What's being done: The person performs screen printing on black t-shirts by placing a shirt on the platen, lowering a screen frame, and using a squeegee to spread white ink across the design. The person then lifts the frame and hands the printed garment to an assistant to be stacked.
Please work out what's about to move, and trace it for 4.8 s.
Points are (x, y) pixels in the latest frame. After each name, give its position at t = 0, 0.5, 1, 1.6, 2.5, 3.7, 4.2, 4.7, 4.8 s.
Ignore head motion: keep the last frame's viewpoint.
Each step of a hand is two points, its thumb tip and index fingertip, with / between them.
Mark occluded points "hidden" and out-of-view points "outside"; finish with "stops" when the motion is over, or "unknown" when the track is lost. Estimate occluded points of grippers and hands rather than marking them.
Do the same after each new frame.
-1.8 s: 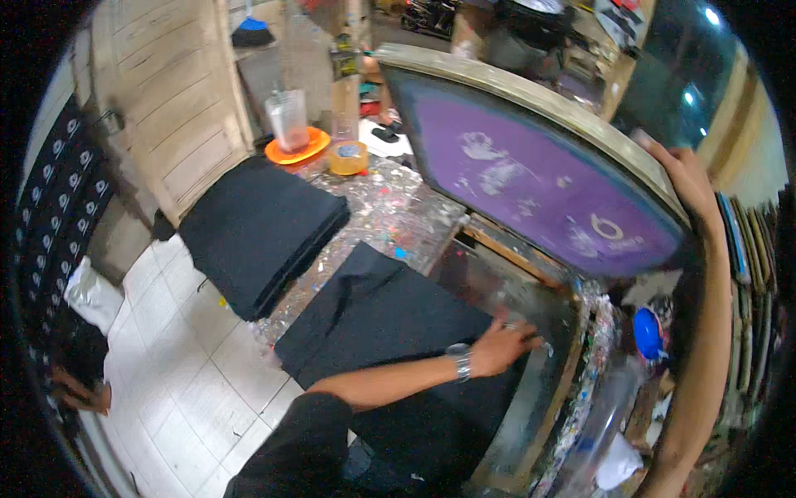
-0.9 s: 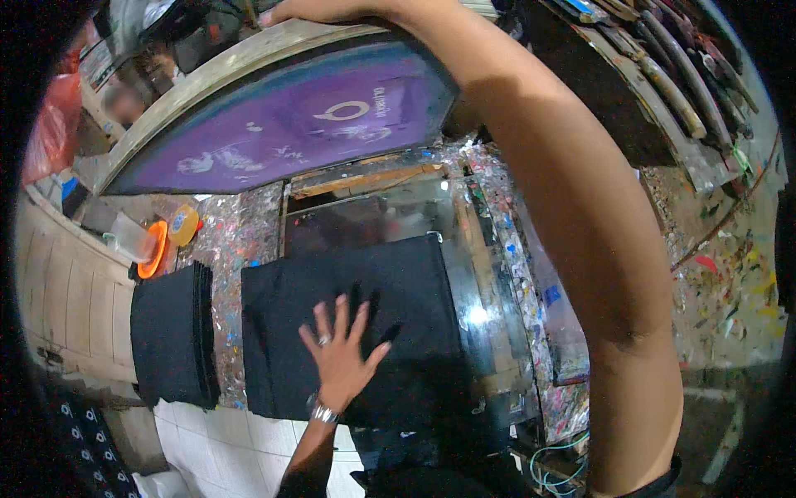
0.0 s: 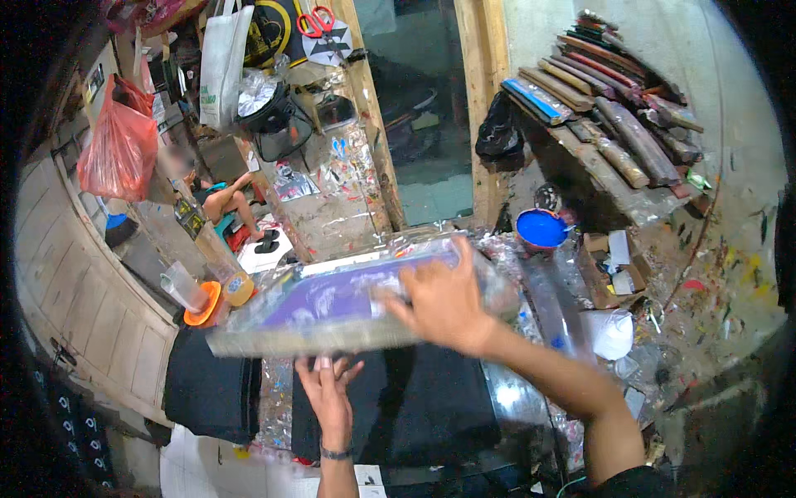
purple screen printing frame: (354, 299) (375, 339) (377, 333) (374, 339) (381, 345) (347, 232) (339, 229) (332, 231) (330, 232)
small wooden squeegee: (400, 296) (436, 390) (432, 380) (432, 393) (443, 371) hidden hidden (368, 134) (369, 132)
left hand: (333, 366)/(312, 352) (370, 420)/(378, 426) (371, 422)/(375, 421) (371, 422)/(379, 426) (376, 424)/(376, 429) (479, 406)/(473, 403) (498, 414)/(494, 409) (511, 406)/(509, 403) (475, 400)/(471, 393)
right hand: (385, 300)/(407, 280) (434, 391)/(426, 375) (423, 378)/(429, 369) (428, 387)/(430, 375) (436, 373)/(435, 363) (358, 162)/(407, 158) (357, 148)/(408, 137) (370, 138)/(403, 127) (373, 135)/(406, 131)

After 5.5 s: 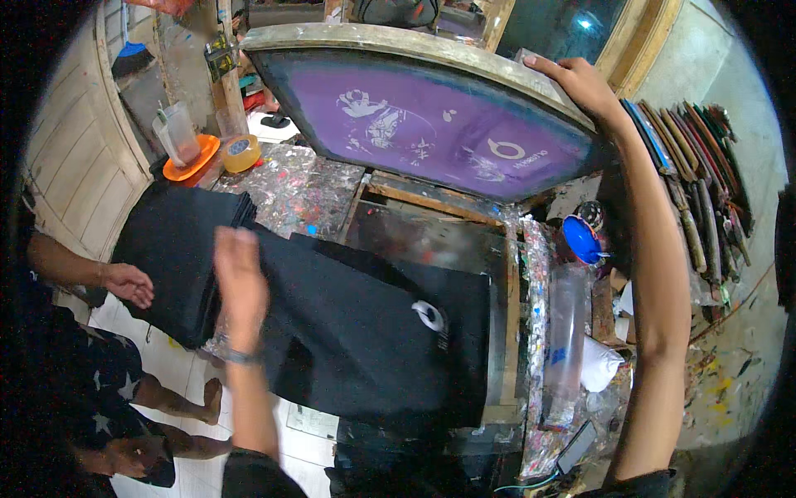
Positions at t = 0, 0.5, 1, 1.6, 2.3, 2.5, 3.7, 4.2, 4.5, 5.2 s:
purple screen printing frame: (429, 118) (439, 112) (451, 123) (445, 118) (404, 254) (378, 275) (410, 261) (493, 174) (487, 168) (399, 278)
small wooden squeegee: (529, 59) hidden hidden hidden (478, 337) (462, 349) (476, 333) (521, 112) (529, 123) (429, 349)
black fabric piece: (342, 330) (210, 268) (210, 268) hidden hidden hidden hidden hidden hidden hidden
left hand: (247, 235)/(243, 243) (338, 350)/(344, 345) (486, 246)/(484, 210) (498, 183)/(500, 163) (402, 302)/(423, 292) (393, 328)/(410, 320) (397, 316)/(411, 313) (460, 392)/(467, 352) (465, 368)/(459, 323) (365, 361)/(362, 358)
right hand: (536, 62)/(555, 80) (528, 42)/(552, 64) (532, 33)/(535, 43) (542, 30)/(541, 45) (480, 346)/(507, 324) (504, 317)/(497, 296) (464, 353)/(502, 329) (533, 115)/(545, 133) (528, 130)/(548, 153) (440, 343)/(441, 329)

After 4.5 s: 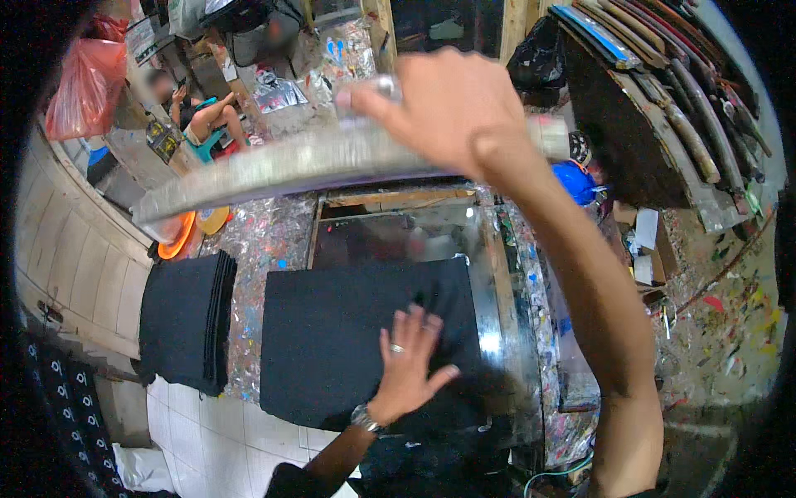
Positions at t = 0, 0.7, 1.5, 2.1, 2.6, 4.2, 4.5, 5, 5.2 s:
purple screen printing frame: (342, 168) (368, 286) (365, 286) (366, 285) (369, 287) (325, 148) (322, 146) (334, 121) (328, 123)
small wooden squeegee: (371, 97) (415, 348) (421, 280) (441, 324) (438, 296) (358, 28) (368, 25) (393, 20) (391, 21)
black fabric piece: (367, 342) (367, 342) (367, 342) (367, 342) (367, 342) (372, 356) (374, 359) (366, 353) (320, 327)
left hand: (444, 364)/(425, 320) (354, 374)/(356, 371) (359, 381)/(361, 391) (364, 376)/(372, 386) (364, 378)/(368, 384) (508, 397)/(511, 385) (346, 360)/(323, 361) (312, 302)/(319, 293) (205, 258)/(222, 248)
right hand: (359, 109)/(423, 113) (421, 341)/(420, 327) (417, 287)/(425, 275) (433, 327)/(439, 312) (427, 306)/(440, 290) (360, 32)/(420, 30) (369, 28)/(423, 34) (386, 19)/(434, 29) (389, 20)/(433, 29)

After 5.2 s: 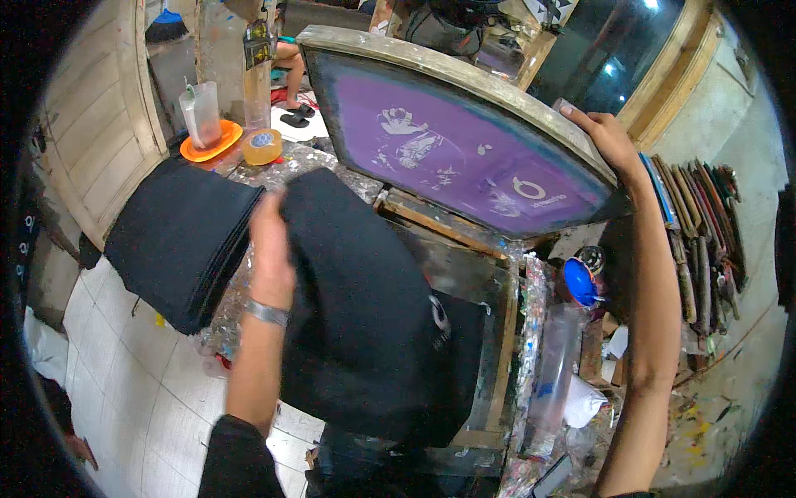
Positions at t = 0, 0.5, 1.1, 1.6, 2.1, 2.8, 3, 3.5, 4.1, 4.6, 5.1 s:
purple screen printing frame: (460, 143) (468, 149) (500, 162) (436, 279) (394, 294) (395, 292) (395, 292) (395, 293) (396, 295) (395, 297) (404, 297)
small wooden squeegee: (567, 110) hidden hidden (492, 323) (455, 366) (464, 312) (460, 342) (450, 351) (438, 381) (439, 367) (444, 328)
black fabric piece: (361, 317) (205, 230) (204, 239) stops
left hand: (278, 188)/(296, 188) (137, 242)/(128, 235) (423, 412)/(431, 374) (374, 337)/(346, 311) (360, 374)/(348, 381) (351, 373)/(340, 379) (354, 375)/(344, 379) (352, 375)/(345, 380) (352, 372)/(343, 380) (348, 373)/(339, 378) (345, 371)/(340, 380)
right hand: (570, 110)/(580, 131) (578, 109)/(584, 119) (567, 112)/(576, 118) (478, 322)/(501, 305) (466, 366)/(460, 357) (453, 327)/(465, 315) (452, 346)/(465, 343) (450, 354)/(453, 343) (436, 378)/(440, 362) (439, 361)/(448, 356) (443, 331)/(448, 322)

